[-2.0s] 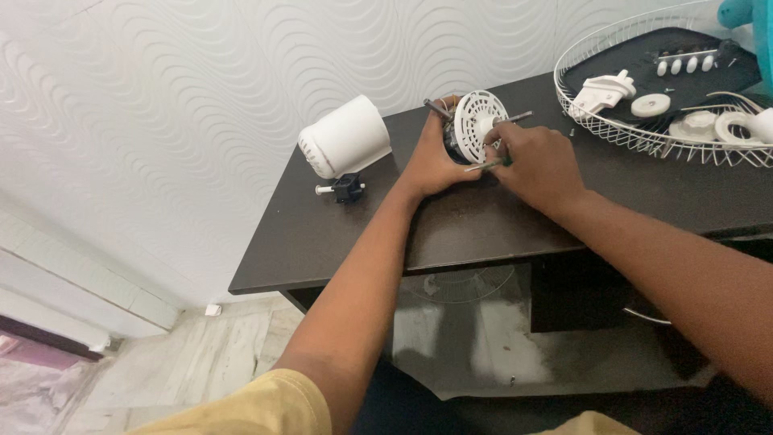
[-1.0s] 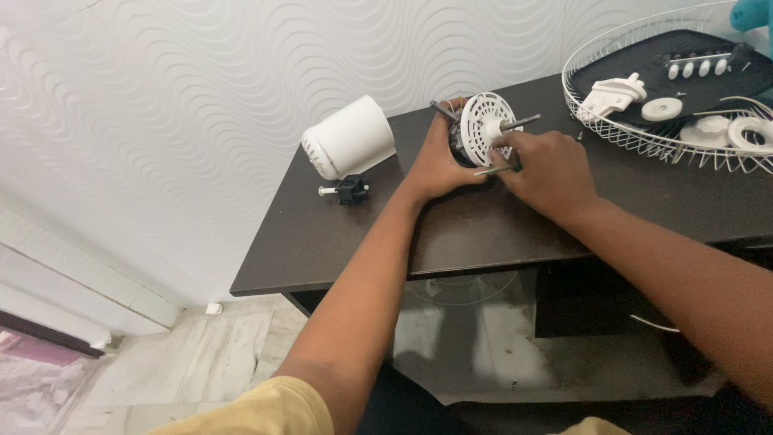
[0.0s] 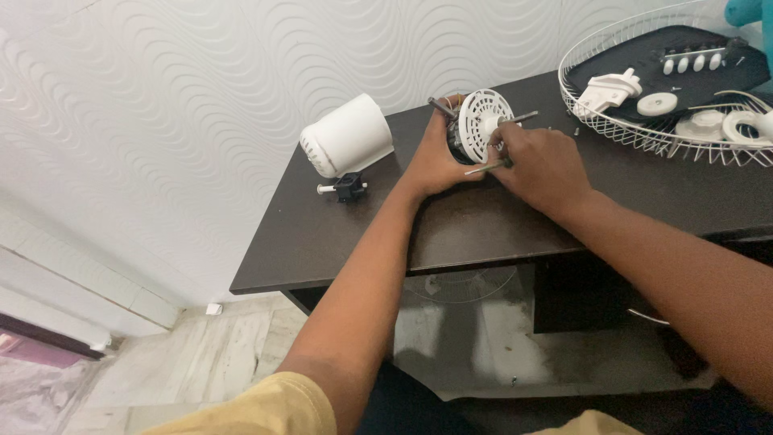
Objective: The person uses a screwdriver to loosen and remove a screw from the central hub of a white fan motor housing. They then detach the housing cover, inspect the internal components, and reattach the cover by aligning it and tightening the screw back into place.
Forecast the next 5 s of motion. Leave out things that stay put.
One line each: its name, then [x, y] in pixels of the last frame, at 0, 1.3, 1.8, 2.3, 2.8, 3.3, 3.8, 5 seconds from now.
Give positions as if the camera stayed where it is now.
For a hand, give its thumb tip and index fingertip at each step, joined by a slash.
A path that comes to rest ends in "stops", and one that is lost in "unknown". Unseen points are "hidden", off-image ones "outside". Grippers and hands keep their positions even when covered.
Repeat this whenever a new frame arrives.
green-handled screwdriver: [494, 166] [538, 119] [537, 121] [549, 112] [487, 115] [483, 121] [486, 122] [473, 107]
left hand: [490, 169]/[464, 98] [482, 160]/[447, 98] [484, 161]/[447, 99] [451, 141]/[454, 96] [458, 140]/[453, 105] [459, 141]/[455, 102] [459, 140]/[457, 102] [460, 134]/[450, 109]
right hand: [490, 153]/[501, 146] [556, 140]/[553, 133] [561, 139]/[557, 126] [567, 129]/[560, 117] [488, 112]/[502, 116] [486, 116]/[503, 127] [493, 108]/[494, 132] [489, 108]/[482, 98]

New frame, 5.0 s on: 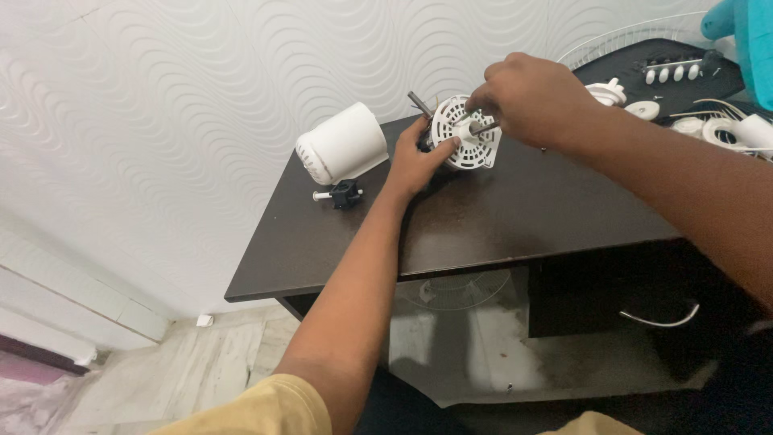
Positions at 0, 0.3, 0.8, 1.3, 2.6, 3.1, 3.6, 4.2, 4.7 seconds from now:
green-handled screwdriver: [469, 115] [476, 119] [478, 123] [486, 120] [490, 124] [487, 127] [487, 126] [476, 131] [451, 240]
right hand: [484, 116]/[477, 106] [485, 112]/[502, 114] [487, 114]/[505, 115] [499, 125]/[493, 109] [490, 137]/[505, 121] [477, 138]/[483, 120] [483, 140]/[489, 119] [487, 129]/[506, 134] [481, 160]/[474, 137]

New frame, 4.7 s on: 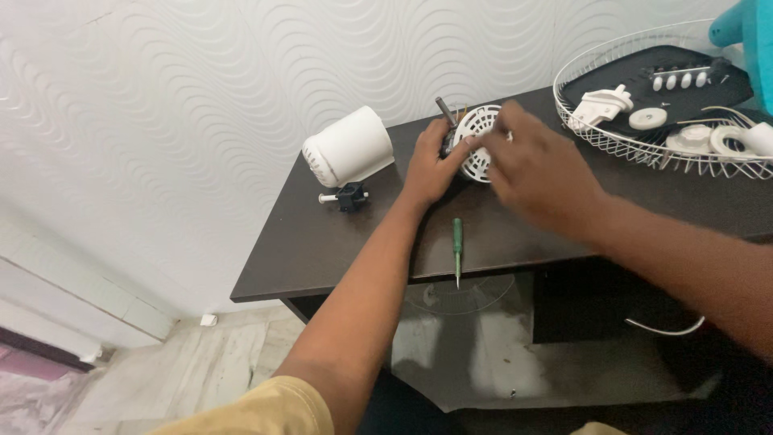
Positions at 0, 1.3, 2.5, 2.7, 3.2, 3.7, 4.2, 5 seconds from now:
green-handled screwdriver: [458, 245] [532, 131] [517, 120] [518, 121] [515, 128] [513, 126] [509, 131] [511, 132]
left hand: [471, 141]/[461, 122] [498, 189]/[432, 103] [486, 170]/[463, 101] [488, 168]/[463, 101] [486, 170]/[465, 102] [489, 170]/[463, 100] [492, 174]/[469, 98] [491, 176]/[470, 105]
right hand: [487, 166]/[481, 143] [505, 156]/[518, 130] [517, 127]/[519, 116] [514, 124]/[518, 120] [512, 129]/[517, 125] [507, 126]/[512, 123] [515, 127]/[515, 120] [514, 137]/[518, 133]

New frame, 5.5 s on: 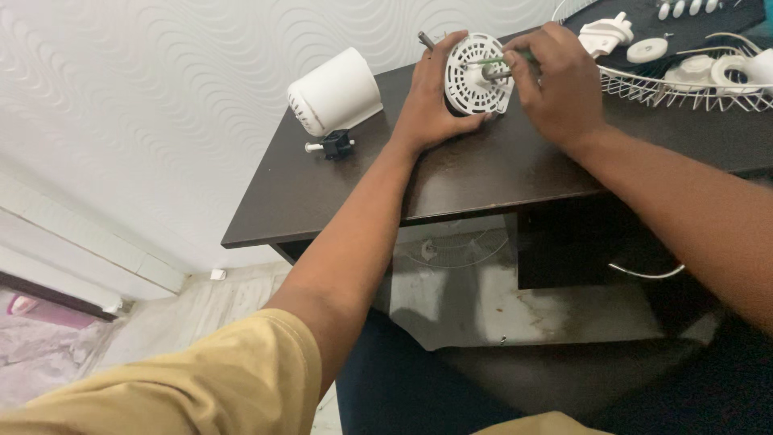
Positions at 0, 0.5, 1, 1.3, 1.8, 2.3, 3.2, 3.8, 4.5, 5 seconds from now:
green-handled screwdriver: [501, 59] [499, 66] [497, 65] [498, 67] [494, 65] [496, 63] [498, 62] [527, 65] [477, 55] [468, 55]
right hand: [509, 56]/[515, 58] [510, 61]/[514, 66] [509, 70]/[509, 66] [509, 59]/[514, 60] [505, 61]/[510, 58] [508, 63]/[513, 57] [513, 77]/[512, 58] [512, 60]/[530, 82] [470, 76]/[479, 58] [466, 72]/[470, 62]

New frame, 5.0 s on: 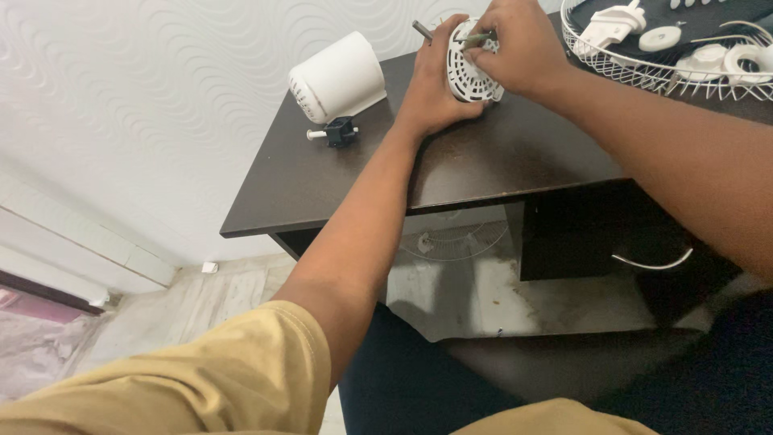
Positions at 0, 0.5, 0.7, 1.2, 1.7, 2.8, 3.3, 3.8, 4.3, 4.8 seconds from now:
green-handled screwdriver: [477, 37] [542, 4] [539, 13] [502, 37] stops
right hand: [475, 55]/[480, 45] [533, 32]/[535, 20] [538, 33]/[538, 13] [504, 35]/[506, 26] [502, 35]/[508, 26] [494, 48]/[496, 29] [490, 40]/[499, 27] [500, 42]/[503, 35] [498, 42]/[501, 34] [494, 39]/[503, 32]

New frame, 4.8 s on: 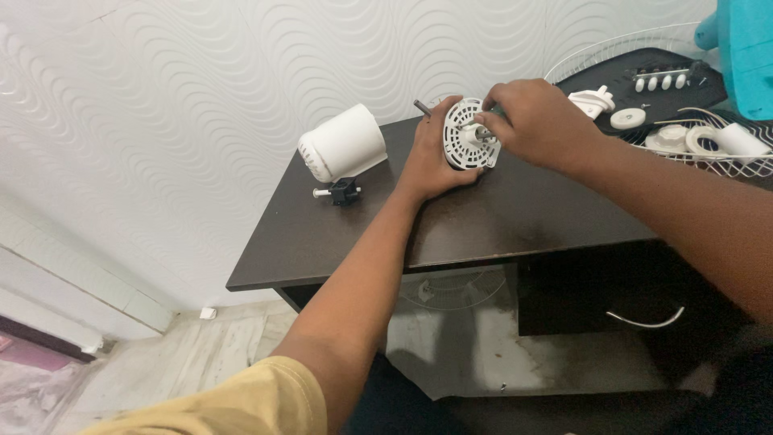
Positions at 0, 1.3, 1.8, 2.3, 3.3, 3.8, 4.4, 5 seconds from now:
fan motor with white vented cover: [470, 134] [470, 132] [473, 133] [471, 134] [457, 126] [456, 127] [452, 123] [444, 122]
green-handled screwdriver: [488, 115] [489, 120] [496, 117] [481, 125] [599, 72] [540, 152] [516, 112] [498, 139]
left hand: [479, 172]/[458, 98] [481, 169]/[458, 95] [480, 170]/[458, 96] [481, 173]/[462, 97] [475, 158]/[434, 97] [472, 159]/[436, 96] [471, 155]/[429, 95] [460, 133]/[420, 105]
right hand: [485, 117]/[492, 111] [488, 133]/[492, 114] [498, 120]/[508, 115] [472, 140]/[477, 122] [556, 94]/[565, 91] [558, 141]/[541, 143] [497, 122]/[507, 109] [461, 149]/[473, 118]

